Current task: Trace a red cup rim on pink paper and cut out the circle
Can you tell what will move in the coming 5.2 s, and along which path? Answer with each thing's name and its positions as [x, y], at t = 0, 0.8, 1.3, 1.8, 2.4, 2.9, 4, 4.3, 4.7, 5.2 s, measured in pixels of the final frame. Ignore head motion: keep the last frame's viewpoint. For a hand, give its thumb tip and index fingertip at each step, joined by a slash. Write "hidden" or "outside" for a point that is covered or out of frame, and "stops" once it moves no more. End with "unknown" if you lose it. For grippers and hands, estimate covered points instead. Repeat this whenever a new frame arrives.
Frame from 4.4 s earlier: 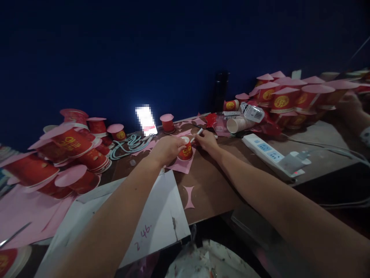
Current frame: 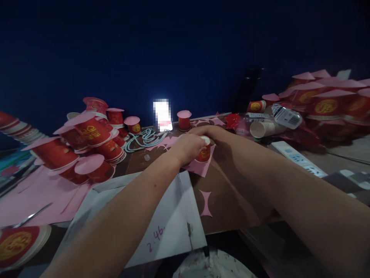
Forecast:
white marker pen: hidden [229, 112] [200, 164] [201, 165] [200, 167] [208, 172] [219, 168] [223, 164] [225, 162] [233, 157]

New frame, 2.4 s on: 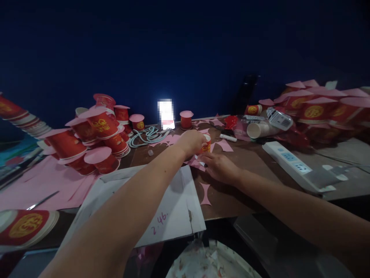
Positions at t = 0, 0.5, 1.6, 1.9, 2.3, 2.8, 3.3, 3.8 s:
red paper cup with gold emblem: [206, 144] [205, 147] [205, 148] [205, 148] [205, 148] [204, 147] [206, 146] [212, 130]
white marker pen: [201, 162] [209, 167] [219, 163] [223, 160] [224, 158] [232, 153] [228, 157] [228, 155]
left hand: [208, 143]/[203, 146] [207, 143]/[204, 146] [207, 143]/[206, 145] [207, 143]/[206, 144] [206, 143]/[206, 144] [207, 143]/[207, 144] [207, 143]/[210, 144] [209, 125]/[209, 126]
right hand: [207, 165]/[199, 162] [212, 169]/[205, 164] [222, 167]/[216, 161] [225, 162]/[220, 157] [224, 160]/[221, 155] [231, 152]/[227, 149] [228, 160]/[225, 154] [227, 156]/[228, 150]

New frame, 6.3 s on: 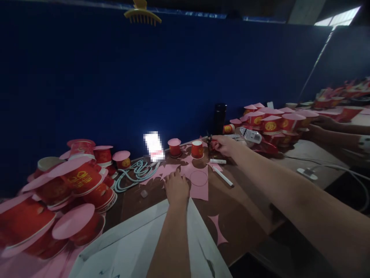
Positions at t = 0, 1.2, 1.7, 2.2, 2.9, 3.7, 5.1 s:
pink paper sheet with curved cutouts: [195, 180] [179, 166] [190, 173] [194, 179] [197, 174] [178, 170] [181, 172]
dark-handled scissors: [210, 144] hidden [208, 167] [203, 162] [208, 162] [196, 173] [199, 175]
left hand: [183, 176]/[179, 169] [165, 169]/[163, 169] [172, 173]/[170, 174] [171, 171]/[173, 176] [169, 173]/[170, 180] [179, 174]/[173, 180] [182, 173]/[178, 183]

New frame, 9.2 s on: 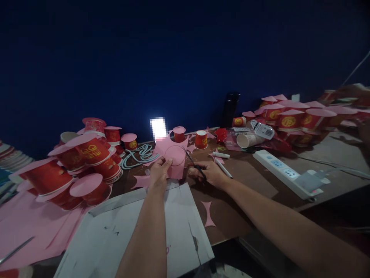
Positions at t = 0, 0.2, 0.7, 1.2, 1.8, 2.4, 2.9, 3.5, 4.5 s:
left hand: [174, 158]/[171, 162] [173, 158]/[171, 159] [172, 157]/[170, 157] [175, 160]/[170, 157] [175, 159]/[169, 158] [175, 159]/[170, 157] [175, 159]/[171, 158] [174, 159]/[170, 156] [175, 161]/[168, 153]

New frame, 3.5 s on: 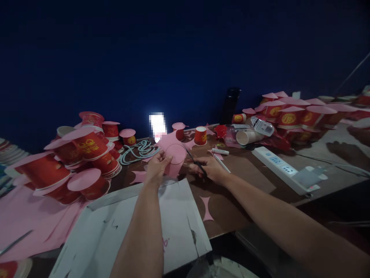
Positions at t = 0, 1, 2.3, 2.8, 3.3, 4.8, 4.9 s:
left hand: [173, 155]/[169, 152] [174, 157]/[166, 149] [171, 155]/[164, 148] stops

